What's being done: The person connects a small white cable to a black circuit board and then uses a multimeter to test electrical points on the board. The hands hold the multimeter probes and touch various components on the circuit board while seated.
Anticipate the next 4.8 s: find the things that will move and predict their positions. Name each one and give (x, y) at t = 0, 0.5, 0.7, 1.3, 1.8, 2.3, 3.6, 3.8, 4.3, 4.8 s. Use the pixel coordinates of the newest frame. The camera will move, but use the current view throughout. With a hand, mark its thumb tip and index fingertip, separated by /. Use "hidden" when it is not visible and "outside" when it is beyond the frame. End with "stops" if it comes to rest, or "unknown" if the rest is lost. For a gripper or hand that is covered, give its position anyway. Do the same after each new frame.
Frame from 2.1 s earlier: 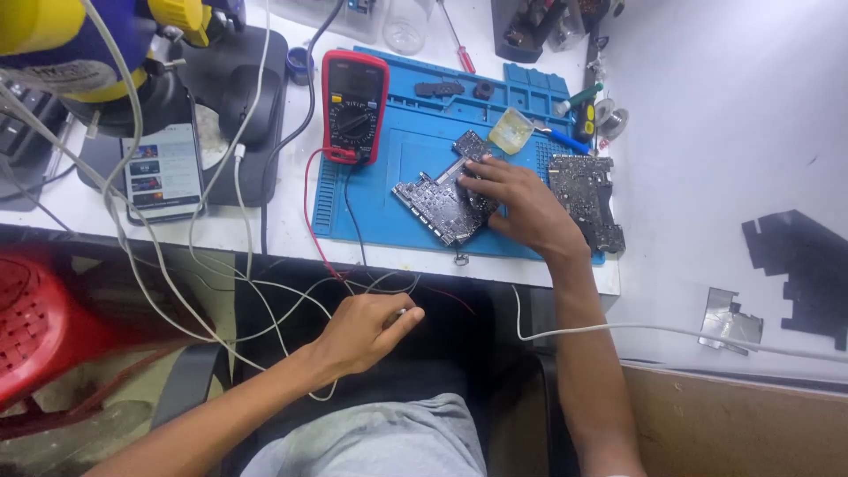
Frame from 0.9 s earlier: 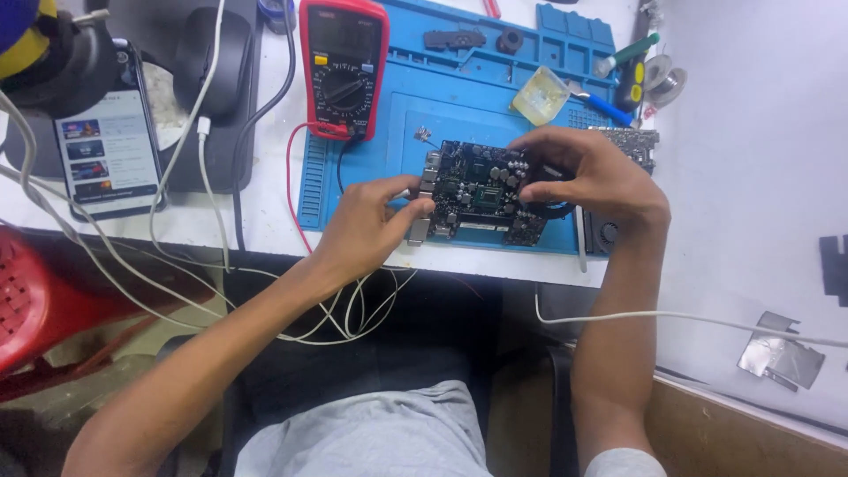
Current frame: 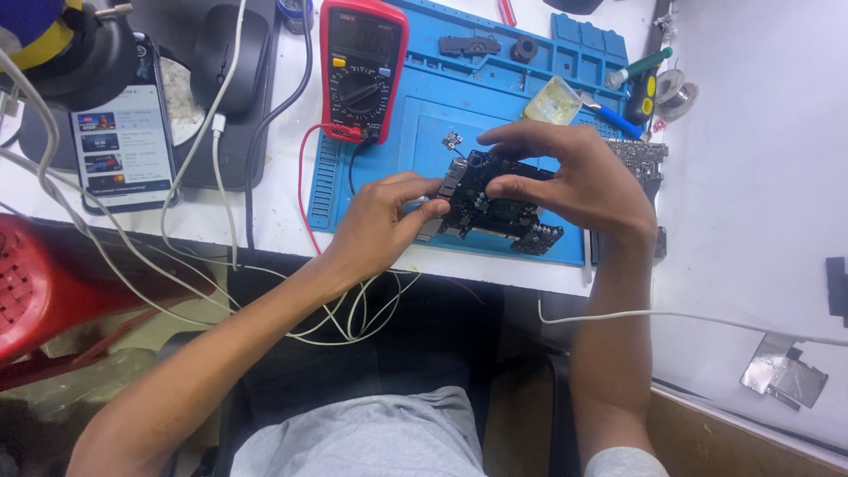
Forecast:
black circuit board with fan: (493, 203) (493, 211) (489, 216) (481, 216) (481, 217) (479, 217) (490, 219) stops
white cable with metal connector: hidden (422, 210) (423, 199) (428, 158) (443, 170) (443, 168) (443, 168) (444, 170) (432, 175) (423, 172)
left hand: (443, 200)/(450, 185) (443, 213)/(450, 195) (441, 216)/(446, 190) (425, 170)/(442, 157) (442, 184)/(447, 158) (446, 183)/(451, 157) (438, 182)/(452, 154) (434, 182)/(453, 156) (423, 164)/(445, 160) (450, 183)/(457, 143)
right hand: (483, 196)/(478, 140) (460, 149)/(456, 141) (449, 173)/(444, 152) (464, 180)/(461, 155) (456, 179)/(455, 164) (452, 175)/(455, 164) (456, 180)/(455, 160) (456, 179)/(454, 161) (458, 180)/(455, 165) (468, 164)/(461, 135)

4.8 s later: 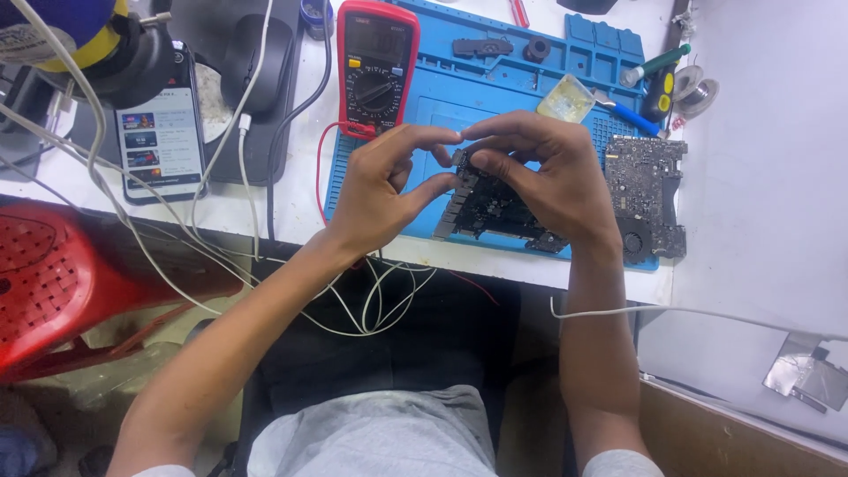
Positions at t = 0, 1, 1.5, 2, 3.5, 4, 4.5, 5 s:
black circuit board with fan: (493, 205) (492, 210) (492, 210) (492, 210) (507, 190) (507, 190) (504, 196) (496, 197)
white cable with metal connector: (428, 163) (412, 158) (430, 146) (449, 163) (440, 131) (441, 135) (440, 149) (435, 151)
left hand: (455, 175)/(460, 135) (406, 169)/(419, 145) (433, 152)/(442, 142) (450, 168)/(456, 146) (453, 141)/(455, 119) (463, 136)/(451, 126) (476, 158)/(462, 114) (477, 160)/(466, 123)
right hand: (471, 155)/(463, 127) (459, 176)/(454, 155) (456, 174)/(459, 153) (455, 172)/(460, 151) (504, 123)/(488, 112) (487, 143)/(487, 130) (481, 148)/(481, 130) (478, 146)/(479, 130)

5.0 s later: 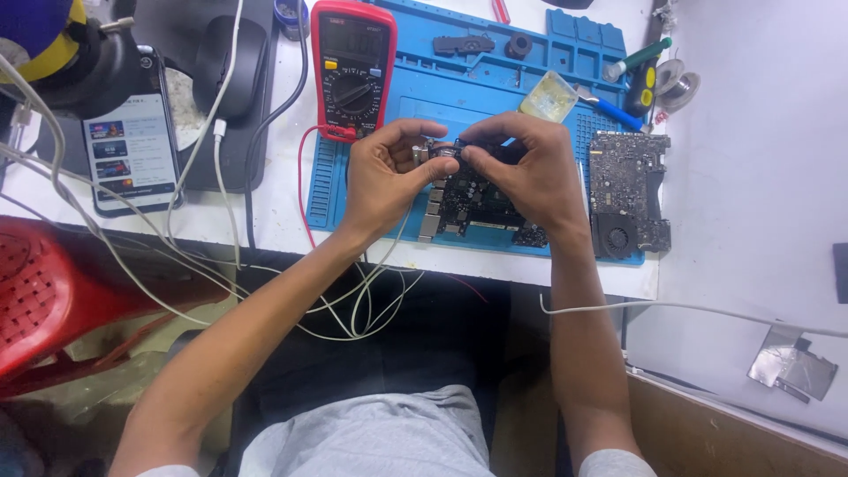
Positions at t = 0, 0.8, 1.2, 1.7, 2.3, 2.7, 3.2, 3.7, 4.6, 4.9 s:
black circuit board with fan: (480, 200) (493, 190) (493, 193) (493, 192) (499, 197) (500, 199) (498, 197) (499, 193) (507, 177) (501, 180)
white cable with metal connector: (417, 155) (419, 152) (418, 154) (402, 156) (402, 163) (404, 170) (406, 164) (408, 165) hidden hidden
left hand: (460, 164)/(448, 126) (454, 157)/(447, 127) (450, 158)/(444, 130) (443, 160)/(440, 126) (447, 166)/(445, 135) (452, 174)/(448, 141) (449, 168)/(446, 135) (451, 164)/(446, 128) (443, 170)/(437, 144) (435, 178)/(430, 155)
right hand: (460, 150)/(461, 133) (535, 182)/(532, 157) (542, 176)/(545, 166) (556, 169)/(548, 168) (568, 174)/(559, 156) (572, 172)/(560, 159) (571, 179)/(561, 164) (573, 173)/(564, 156) (583, 176)/(575, 156) (579, 176)/(579, 155)

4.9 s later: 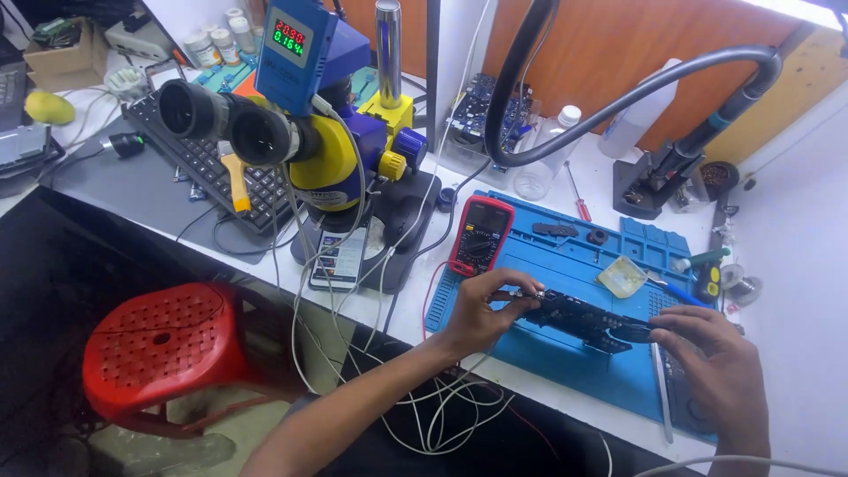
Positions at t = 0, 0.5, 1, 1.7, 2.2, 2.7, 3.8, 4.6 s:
black circuit board with fan: (586, 321) (581, 341) (565, 356) (560, 357) (558, 354) stops
left hand: (535, 306)/(535, 289) (526, 328)/(529, 318) (503, 351)/(517, 358) (490, 367)/(506, 361) (497, 366)/(512, 359) (495, 363)/(504, 356) (515, 365)/(512, 332) (527, 357)/(518, 319)
right hand: (654, 333)/(654, 318) (646, 370)/(654, 349) (628, 407)/(627, 396) (605, 414)/(608, 404) (605, 411)/(608, 401) (612, 407)/(614, 402) (595, 420)/(619, 399) (590, 418)/(620, 402)

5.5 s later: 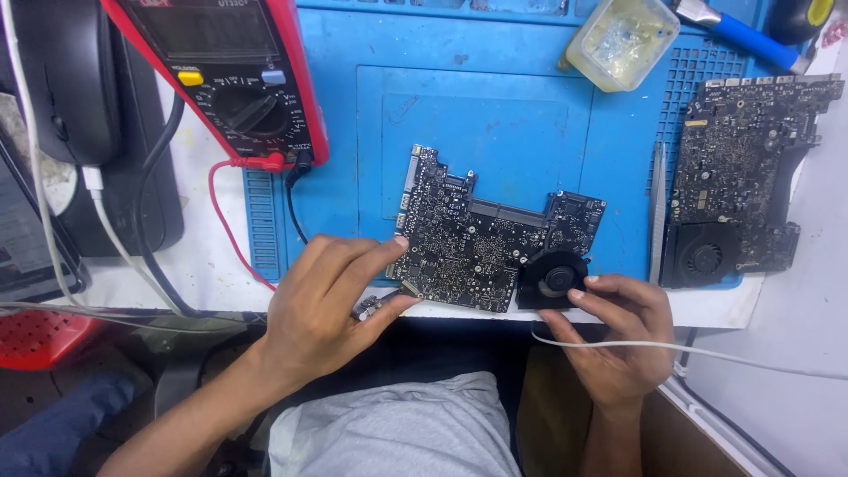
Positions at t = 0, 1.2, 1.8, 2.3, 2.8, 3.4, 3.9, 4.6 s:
red multimeter probe with lead: hidden hidden hidden hidden hidden hidden (288, 315) (203, 389)
black multimeter probe with lead: hidden hidden hidden hidden hidden hidden (294, 311) (197, 387)
black rotary dial of red multimeter: (249, 111) (249, 111) (249, 111) (249, 111) (251, 125) (237, 131) stops
left hand: (419, 297)/(399, 243) (452, 295)/(447, 193) (454, 300)/(440, 196) (447, 286)/(435, 212) (274, 127)/(245, 119) (274, 266)/(251, 255) (281, 312)/(296, 325) (159, 381)/(127, 306)
right hand: (546, 310)/(581, 291) (549, 324)/(589, 298) (548, 324)/(588, 300) (550, 319)/(593, 296) (552, 318)/(593, 296) (649, 323)/(629, 326) outside/(484, 451) (219, 441)/(249, 429)

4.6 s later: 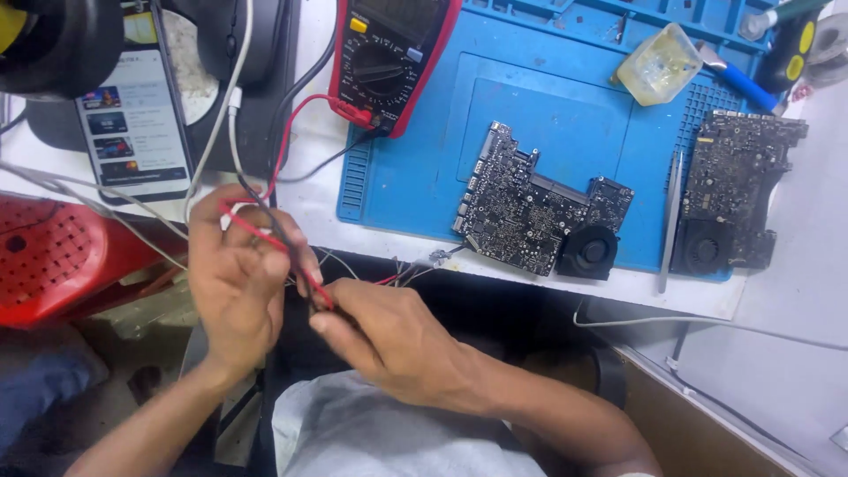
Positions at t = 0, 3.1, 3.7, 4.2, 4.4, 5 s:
red multimeter probe with lead: (307, 278) (294, 292) (318, 312) (343, 331) (338, 353) (299, 237)
black multimeter probe with lead: (302, 276) (355, 320) (385, 302) (425, 278) (524, 261) (748, 222)
right hand: (319, 322)/(334, 326) (304, 421)/(256, 338) unknown

